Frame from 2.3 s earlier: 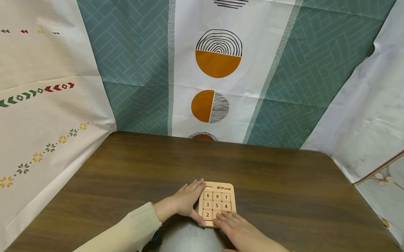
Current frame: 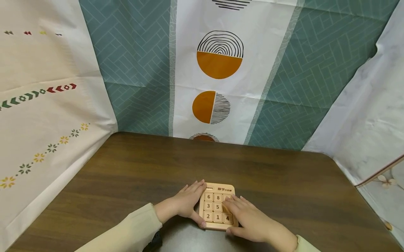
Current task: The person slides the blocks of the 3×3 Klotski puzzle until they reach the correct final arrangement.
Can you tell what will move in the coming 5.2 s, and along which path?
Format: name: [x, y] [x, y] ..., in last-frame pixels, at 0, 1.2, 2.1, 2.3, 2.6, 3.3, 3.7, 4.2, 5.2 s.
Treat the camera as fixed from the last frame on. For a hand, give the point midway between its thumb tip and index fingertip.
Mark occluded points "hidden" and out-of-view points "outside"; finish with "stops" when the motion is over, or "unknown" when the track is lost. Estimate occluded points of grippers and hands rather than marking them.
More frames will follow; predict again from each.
wooden number tile 7: [227, 199] [227, 208] [227, 208] [227, 208] [227, 207] hidden hidden hidden hidden
wooden number tile 8: [218, 198] [218, 198] [222, 198] [225, 198] [226, 198] hidden hidden hidden hidden
wooden number tile 6: [209, 197] [209, 197] [209, 197] [209, 197] [209, 197] [209, 197] [210, 197] [217, 198] [218, 198]
right hand: [222, 217] [221, 227] [218, 212] [221, 212] [224, 212] [213, 209] [208, 210] [215, 211] [217, 215]

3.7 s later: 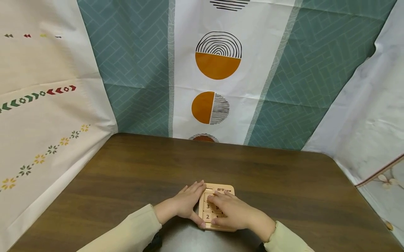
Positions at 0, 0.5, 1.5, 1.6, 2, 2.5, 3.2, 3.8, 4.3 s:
wooden number tile 6: [209, 197] [216, 198] [217, 198] [217, 198] [217, 198] [217, 198] [217, 198] [216, 198] [211, 198]
right hand: [207, 211] [214, 211] [216, 215] [216, 217] [211, 226] [209, 229] [210, 224] [212, 219] [208, 219]

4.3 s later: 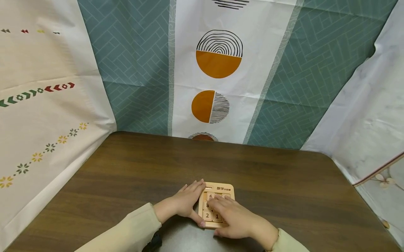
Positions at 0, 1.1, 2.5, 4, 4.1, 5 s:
wooden number tile 4: [226, 218] [226, 218] [226, 218] [226, 214] [226, 211] [226, 206]
wooden number tile 8: [226, 197] [224, 198] [217, 197] stops
right hand: [208, 218] [218, 216] [221, 219] [221, 231] [220, 227] [214, 235]

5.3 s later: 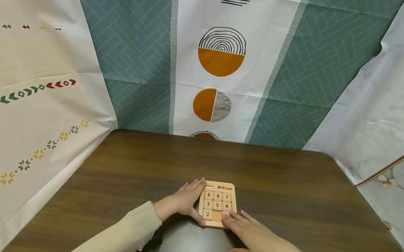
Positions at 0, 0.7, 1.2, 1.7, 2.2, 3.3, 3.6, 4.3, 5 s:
wooden number tile 6: [209, 195] [209, 195] [209, 195] [209, 195] [209, 195] [209, 196] [208, 200] [208, 204] [208, 204]
wooden number tile 2: [208, 214] [208, 213] [217, 215] stops
wooden number tile 3: [208, 204] [208, 204] [208, 204] [208, 204] [208, 211] [207, 214] stops
right hand: [221, 235] [206, 234] [215, 234] [210, 223] [204, 229] [204, 218] [204, 223] [205, 225] [207, 218]

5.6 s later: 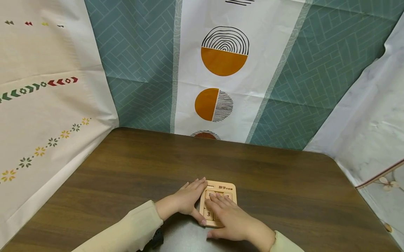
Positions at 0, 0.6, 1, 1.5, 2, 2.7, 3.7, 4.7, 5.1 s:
wooden number tile 1: hidden hidden hidden hidden hidden [229, 217] [229, 211] [229, 205] [229, 205]
wooden number tile 4: hidden hidden hidden hidden [228, 206] [228, 198] stops
wooden number tile 7: [228, 197] [227, 196] [221, 196] stops
wooden number tile 2: [218, 216] [218, 216] [218, 216] [218, 216] [218, 216] [218, 216] [218, 216] [222, 215] [228, 216]
right hand: [204, 217] [215, 216] [208, 216] [209, 216] [220, 226] [222, 214] [224, 229] [218, 234] [224, 234]

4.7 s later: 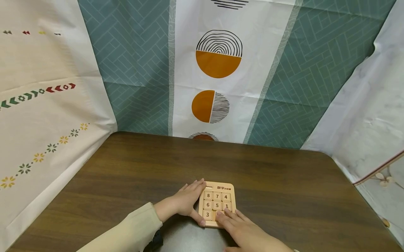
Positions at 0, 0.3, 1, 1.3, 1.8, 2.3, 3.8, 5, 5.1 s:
wooden number tile 8: [208, 195] [208, 195] [208, 195] [208, 195] [208, 195] [208, 195] [208, 196] [208, 204] [208, 204]
wooden number tile 6: [208, 204] [208, 204] [208, 204] [208, 204] [208, 204] [208, 205] [207, 214] stops
wooden number tile 3: [207, 215] [207, 215] [207, 215] [208, 214] [218, 215] hidden [217, 215] stops
right hand: [216, 234] [222, 234] [209, 232] [205, 233] [216, 233] [206, 221] [205, 211] [211, 214] [210, 214]

